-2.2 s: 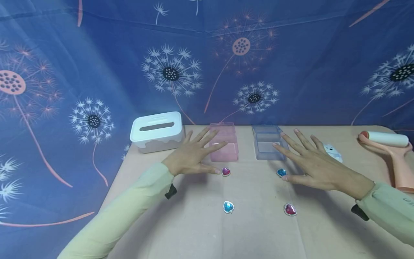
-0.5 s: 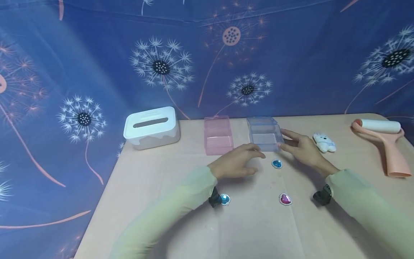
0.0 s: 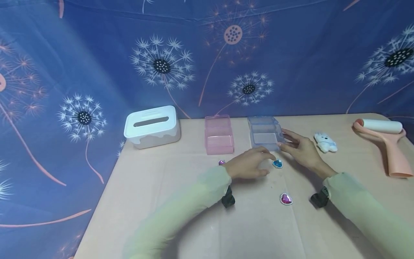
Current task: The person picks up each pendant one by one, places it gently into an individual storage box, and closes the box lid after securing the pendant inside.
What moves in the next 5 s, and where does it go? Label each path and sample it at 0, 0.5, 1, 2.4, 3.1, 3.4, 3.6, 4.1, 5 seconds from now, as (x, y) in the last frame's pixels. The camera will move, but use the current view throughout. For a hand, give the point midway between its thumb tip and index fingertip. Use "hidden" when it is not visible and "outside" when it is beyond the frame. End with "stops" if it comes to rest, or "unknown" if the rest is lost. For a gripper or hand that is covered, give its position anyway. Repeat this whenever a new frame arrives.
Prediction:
blue heart pendant: (278, 164) (278, 164) (278, 163) (267, 137) (268, 136) (266, 140) (265, 141) (261, 144) (261, 144)
left hand: (277, 166) (285, 164) (285, 166) (274, 138) (275, 137) (273, 139) (273, 139) (283, 135) (298, 210)

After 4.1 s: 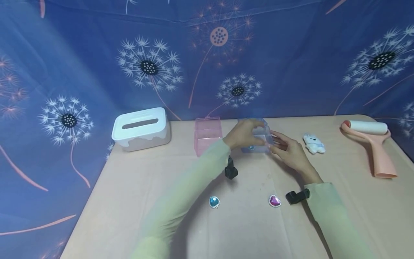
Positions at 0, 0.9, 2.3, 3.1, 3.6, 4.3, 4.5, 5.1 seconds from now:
magenta heart pendant: (275, 201) (275, 201) (274, 201) (259, 137) (260, 139) (261, 140) (257, 143) (257, 143)
left hand: (271, 137) (285, 212) (278, 205) (266, 138) (265, 142) (266, 141) (265, 137) (240, 146)

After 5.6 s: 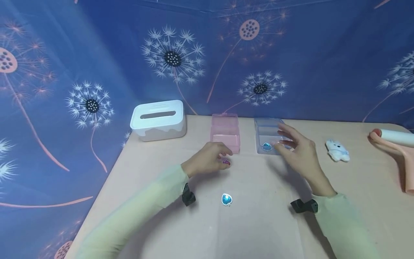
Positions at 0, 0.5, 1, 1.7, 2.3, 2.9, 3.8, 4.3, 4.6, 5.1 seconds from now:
magenta heart pendant: (226, 162) (226, 164) (226, 164) (226, 165) (224, 136) (228, 137) (232, 141) stops
left hand: (235, 161) (233, 167) (232, 167) (232, 167) (229, 136) (234, 138) (238, 142) (236, 142) (239, 170) (236, 206)
right hand: (280, 134) (245, 140) (240, 140) stops

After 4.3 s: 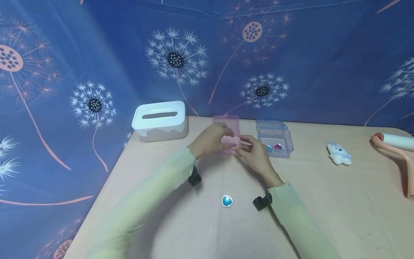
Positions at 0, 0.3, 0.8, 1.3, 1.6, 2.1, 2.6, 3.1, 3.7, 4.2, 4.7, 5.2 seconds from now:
blue heart pendant: (227, 201) (227, 201) (227, 201) (227, 201) (228, 198) (225, 152) (223, 136) (223, 140) (222, 143) stops
left hand: (238, 143) (241, 172) (237, 208) (236, 208) (236, 206) (233, 154) (230, 139) (229, 143) (230, 143) (229, 125) (222, 139) (223, 137)

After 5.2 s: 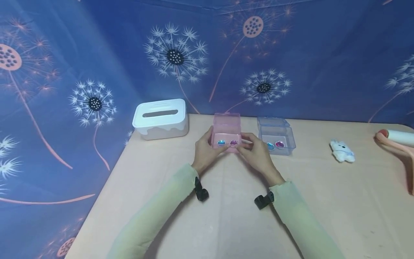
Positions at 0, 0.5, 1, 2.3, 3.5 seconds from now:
right hand: (243, 141) (248, 121) (251, 114) (236, 132) (233, 135)

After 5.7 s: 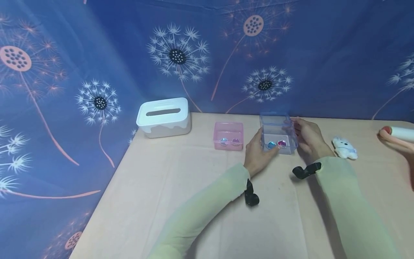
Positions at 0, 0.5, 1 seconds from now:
right hand: (298, 117) (305, 112) (290, 123)

